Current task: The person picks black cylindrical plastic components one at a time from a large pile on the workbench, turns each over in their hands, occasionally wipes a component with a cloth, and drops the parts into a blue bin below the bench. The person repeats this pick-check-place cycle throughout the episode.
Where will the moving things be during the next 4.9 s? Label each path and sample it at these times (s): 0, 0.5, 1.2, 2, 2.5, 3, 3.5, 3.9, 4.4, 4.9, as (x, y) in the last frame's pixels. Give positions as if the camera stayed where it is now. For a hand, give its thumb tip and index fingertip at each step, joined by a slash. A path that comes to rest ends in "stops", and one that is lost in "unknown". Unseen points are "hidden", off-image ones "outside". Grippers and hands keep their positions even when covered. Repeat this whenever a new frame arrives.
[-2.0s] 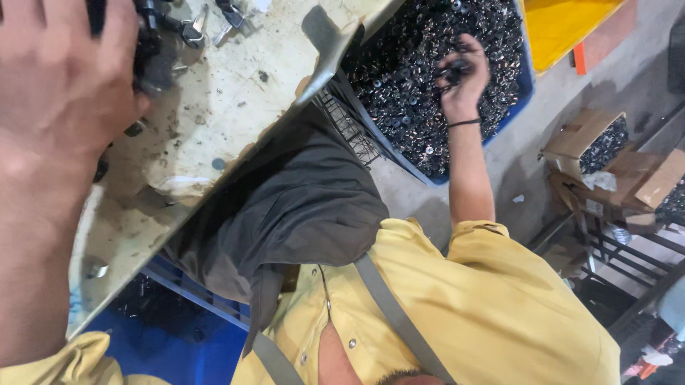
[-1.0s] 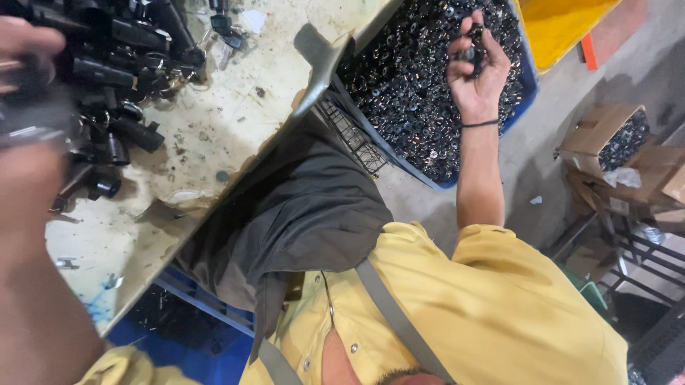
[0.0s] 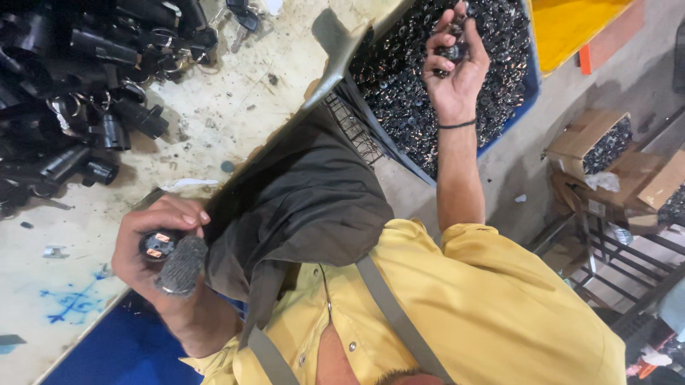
handful of small black switch inserts: (453, 45) (420, 61) (299, 193) (257, 168) (261, 169) (271, 231) (239, 164) (215, 113) (226, 142) (243, 190)
black cylindrical lock housing: (158, 245) (179, 233) (254, 211) hidden hidden hidden hidden hidden hidden hidden
black cylindrical lock housing: hidden hidden hidden hidden (68, 268) (220, 242) (215, 256) hidden hidden hidden
black cylindrical lock housing: hidden hidden hidden hidden hidden hidden hidden hidden outside (190, 213)
left hand: (196, 231)/(182, 224) (214, 221)/(201, 212) (275, 216)/(230, 167) (139, 252)/(89, 263) (32, 243)/outside (249, 231)/(186, 200) (235, 267)/(168, 238) (42, 249)/outside outside (219, 205)/(123, 173)
right hand: (475, 9)/outside (444, 31)/(427, 17) (269, 201)/(270, 197) (252, 151)/(239, 150) (264, 155)/(253, 150) (232, 228)/(229, 228) (235, 241)/(217, 243) (189, 79)/(159, 97) (215, 125)/(173, 110) (213, 209)/(203, 197)

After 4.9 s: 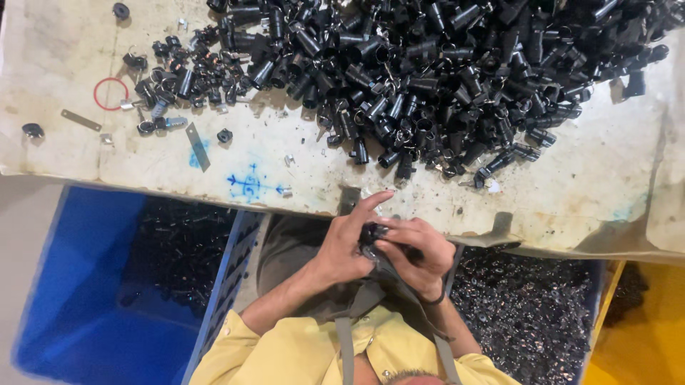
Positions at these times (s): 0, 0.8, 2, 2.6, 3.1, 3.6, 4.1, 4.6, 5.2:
handful of small black switch inserts: (412, 252) hidden (441, 216) (413, 238) (407, 246) (401, 253) (397, 259) (397, 251) (397, 241)
black cylindrical lock housing: (361, 151) (361, 151) hidden (374, 222) (378, 245) hidden hidden hidden hidden
left hand: (378, 245)/(387, 189) (362, 259)/(384, 203) (364, 156)/(377, 138) (388, 233)/(386, 213) (384, 255)/(402, 208) (372, 277)/(403, 215) (279, 254)/(273, 234) (290, 210)/(280, 174) (373, 126)/(385, 111)
right hand: (379, 243)/(393, 234) (372, 255)/(368, 245) (454, 199)/(438, 195) (427, 230)/(426, 222) (382, 247)/(387, 239) (381, 267)/(382, 257) (395, 234)/(388, 229) (422, 159)/(408, 149) (396, 210)/(391, 207)

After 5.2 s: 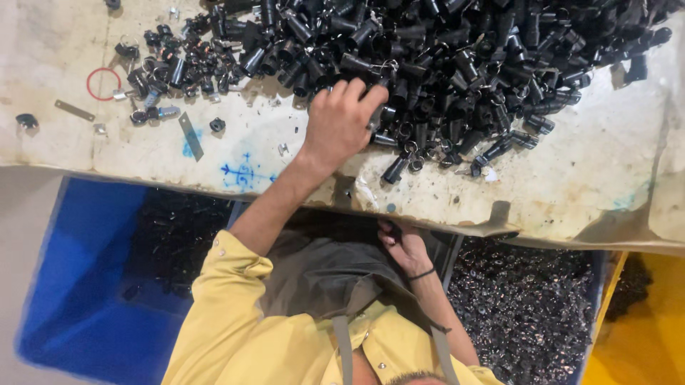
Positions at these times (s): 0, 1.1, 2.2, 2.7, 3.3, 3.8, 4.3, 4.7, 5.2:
handful of small black switch inserts: (394, 232) hidden (407, 220) hidden hidden (420, 201) (417, 220) (406, 224) (406, 223)
black cylindrical lock housing: (377, 113) (365, 240) hidden hidden hidden hidden hidden hidden hidden
black cylindrical lock housing: hidden hidden (309, 172) (369, 229) hidden hidden hidden hidden hidden
black cylindrical lock housing: (337, 130) (337, 130) (337, 130) (337, 130) (337, 130) (337, 130) (306, 155) (363, 224) (356, 222)
left hand: (367, 114)/(378, 98) (372, 254)/(376, 192) (325, 172)/(317, 142) (374, 241)/(387, 185) (360, 266)/(389, 204) (291, 187)/(288, 154) (320, 139)/(316, 150) (357, 245)/(373, 218) (362, 238)/(367, 203)
right hand: (393, 201)/(387, 198) (380, 239)/(381, 234) (421, 211)/(404, 183) (381, 231)/(383, 222) (368, 253)/(365, 245) (436, 189)/(418, 179) (431, 210)/(417, 205) (423, 217)/(417, 211) (425, 218)/(419, 210)

